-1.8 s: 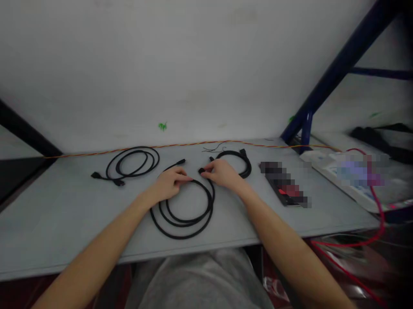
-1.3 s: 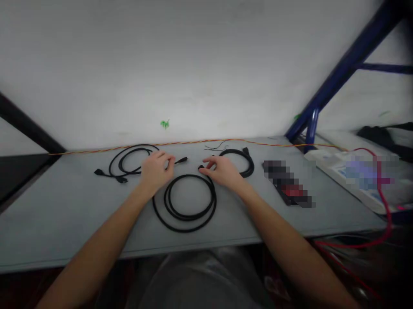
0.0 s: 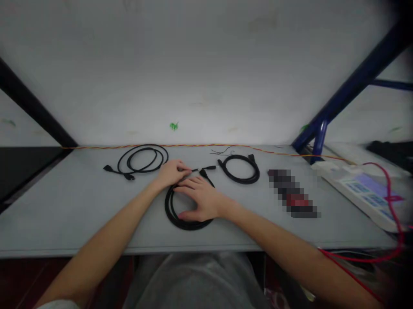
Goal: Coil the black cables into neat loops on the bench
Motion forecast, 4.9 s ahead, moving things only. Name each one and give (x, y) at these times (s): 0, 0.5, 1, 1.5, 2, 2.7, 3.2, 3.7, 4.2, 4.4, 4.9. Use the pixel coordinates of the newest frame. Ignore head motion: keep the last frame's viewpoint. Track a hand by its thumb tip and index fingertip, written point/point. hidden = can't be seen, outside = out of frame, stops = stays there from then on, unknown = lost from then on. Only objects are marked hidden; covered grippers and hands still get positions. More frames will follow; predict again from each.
black cable with plugs: (189, 202) (189, 204) (191, 201) (193, 199) stops
left hand: (191, 171)/(190, 172) (186, 174)/(198, 171) (193, 173)/(189, 173) (181, 173)/(191, 171) (189, 179)/(188, 180) (186, 170)/(184, 172) (193, 174)/(194, 168) (192, 173)/(196, 169) (189, 179)/(198, 172) (191, 177)/(194, 175) (192, 176)/(194, 175)
right hand: (180, 219)/(173, 192) (200, 180)/(195, 171) (207, 173)/(206, 173) (210, 172)/(207, 171) (202, 176)/(204, 178) (208, 175)/(208, 176) (210, 174)/(207, 173) (204, 174)/(205, 176) (205, 178)/(204, 178) stops

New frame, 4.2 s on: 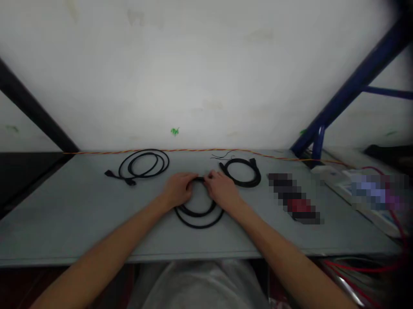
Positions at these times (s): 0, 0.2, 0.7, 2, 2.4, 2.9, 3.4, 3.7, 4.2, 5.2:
left hand: (191, 184)/(199, 177) (193, 182)/(196, 180) (194, 181)/(195, 180) (185, 182)/(188, 179) (185, 218)/(194, 205) (181, 218)/(187, 209) (181, 220)/(190, 182) (181, 216)/(185, 192) (187, 216)/(188, 199) (210, 188)/(215, 183)
right hand: (206, 183)/(206, 183) (207, 182)/(205, 184) (209, 183)/(207, 184) (212, 180)/(211, 180) (206, 211)/(201, 203) (209, 222)/(202, 217) (209, 221)/(208, 192) (208, 217)/(211, 193) (208, 215)/(211, 206) (207, 214)/(211, 207)

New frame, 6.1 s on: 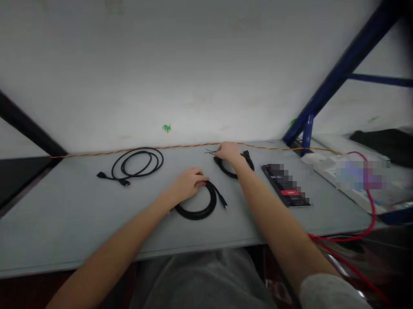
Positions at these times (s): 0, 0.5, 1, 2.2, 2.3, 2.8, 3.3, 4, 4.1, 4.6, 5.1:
thin black twist tie: hidden (222, 176) (220, 189) (214, 190) (214, 190) (215, 191) (217, 192) (212, 189) (212, 189) (212, 186) (211, 191)
left hand: (204, 182)/(211, 180) (203, 182)/(210, 183) (202, 183)/(207, 183) (208, 186)/(211, 183) (209, 186)/(212, 183) (216, 196)/(213, 189) (223, 206)/(216, 191) (222, 207)/(216, 192) (222, 207)/(215, 193) (222, 208)/(216, 191) (205, 193)/(215, 187)

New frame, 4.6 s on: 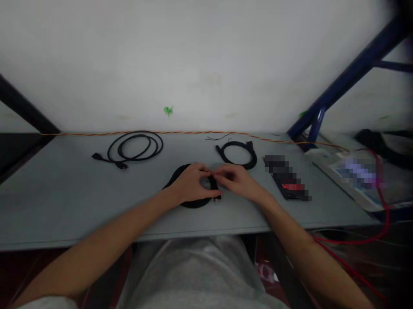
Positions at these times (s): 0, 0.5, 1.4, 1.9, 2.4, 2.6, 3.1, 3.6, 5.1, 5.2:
thin black twist tie: (212, 174) (210, 179) (210, 178) (197, 167) (195, 164) stops
left hand: (221, 196)/(216, 179) (204, 181)/(214, 175) (205, 178)/(211, 181) (197, 172)/(198, 171) (193, 163)/(196, 165) (193, 162)/(195, 165) (192, 163)/(194, 163) (194, 163)/(196, 162) (193, 164)/(198, 165) (191, 162)/(195, 163)
right hand: (215, 178)/(212, 180) (213, 180)/(212, 181) (209, 185)/(209, 184) (203, 171)/(196, 172) (198, 168)/(194, 167) (198, 167)/(194, 168) (200, 168)/(197, 171) (197, 172)/(197, 171) (196, 166)/(197, 162) (198, 165)/(199, 157)

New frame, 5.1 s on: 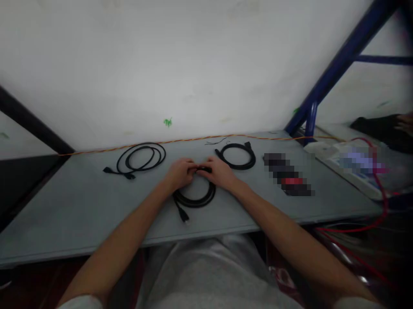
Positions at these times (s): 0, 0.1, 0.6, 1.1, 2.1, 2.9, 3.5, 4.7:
thin black twist tie: (197, 168) (196, 168) hidden hidden hidden (190, 165) stops
left hand: (195, 170)/(199, 170) (193, 168)/(197, 168) (188, 165)/(191, 164) (190, 168)/(191, 161) (191, 165)/(191, 166) (192, 167)/(191, 164) (190, 164)/(190, 164) (187, 165)/(188, 163)
right hand: (198, 172)/(198, 168) (199, 170)/(200, 163) (195, 207)/(191, 200) (199, 204)/(192, 199) (200, 201)/(196, 195) (197, 169)/(194, 165) (192, 170)/(191, 166) (192, 169)/(190, 169)

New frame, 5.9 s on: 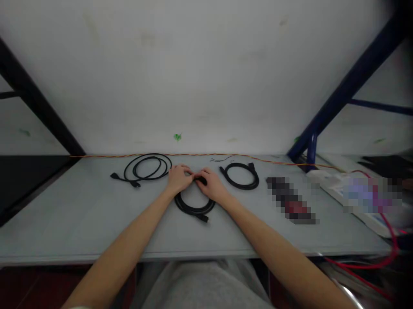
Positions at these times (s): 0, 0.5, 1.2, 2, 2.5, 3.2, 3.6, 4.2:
black cable with plugs: (195, 197) (193, 196) (193, 195) (193, 196) (194, 195) (195, 195) (193, 186) (194, 187)
thin black twist tie: (217, 160) (217, 160) (217, 160) (217, 160) (217, 160) (214, 162) (211, 161) (214, 205)
left hand: (193, 175)/(192, 175) (193, 176)/(194, 176) (193, 179)/(194, 178) (194, 180)/(194, 179) (195, 180)/(193, 179) (195, 179)/(192, 179) (189, 174)/(187, 174) (196, 204)/(202, 197)

